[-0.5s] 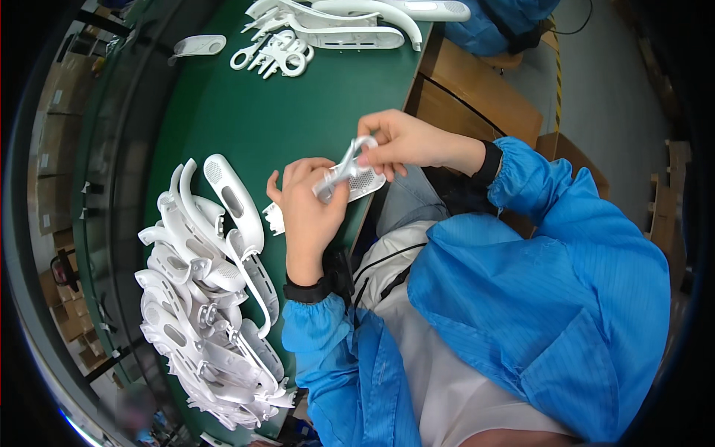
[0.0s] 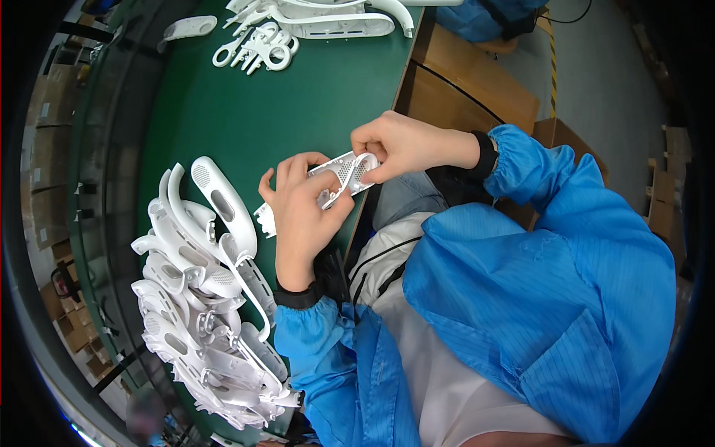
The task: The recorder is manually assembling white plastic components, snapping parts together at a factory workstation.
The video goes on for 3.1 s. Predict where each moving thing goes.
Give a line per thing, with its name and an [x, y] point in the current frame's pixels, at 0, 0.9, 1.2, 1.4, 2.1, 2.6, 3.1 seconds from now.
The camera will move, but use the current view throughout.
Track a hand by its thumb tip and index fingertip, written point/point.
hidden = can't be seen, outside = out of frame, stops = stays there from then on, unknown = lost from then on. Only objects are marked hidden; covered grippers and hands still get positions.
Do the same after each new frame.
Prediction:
white curved housing with grille: [326, 188] [321, 181] [226, 99] [165, 118] [118, 132] stops
white ring-ended plastic insert: [349, 179] [342, 175] [284, 88] [206, 103] hidden hidden hidden
white ring-ended plastic insert: [228, 51] [228, 51] [228, 51] [228, 51] [236, 43] [138, 119] [155, 188]
left hand: [343, 195]/[334, 189] [335, 181]/[320, 158] [342, 160]/[334, 150] [336, 147]/[333, 147] [348, 131]/[347, 135] [355, 130]/[354, 130] [366, 126]/[367, 123]
right hand: [369, 181]/[373, 161] [341, 168]/[353, 154] [283, 85]/[299, 84] [222, 93]/[229, 81] [243, 52]/[229, 43] [148, 121]/[141, 125] [155, 209]/[149, 205]

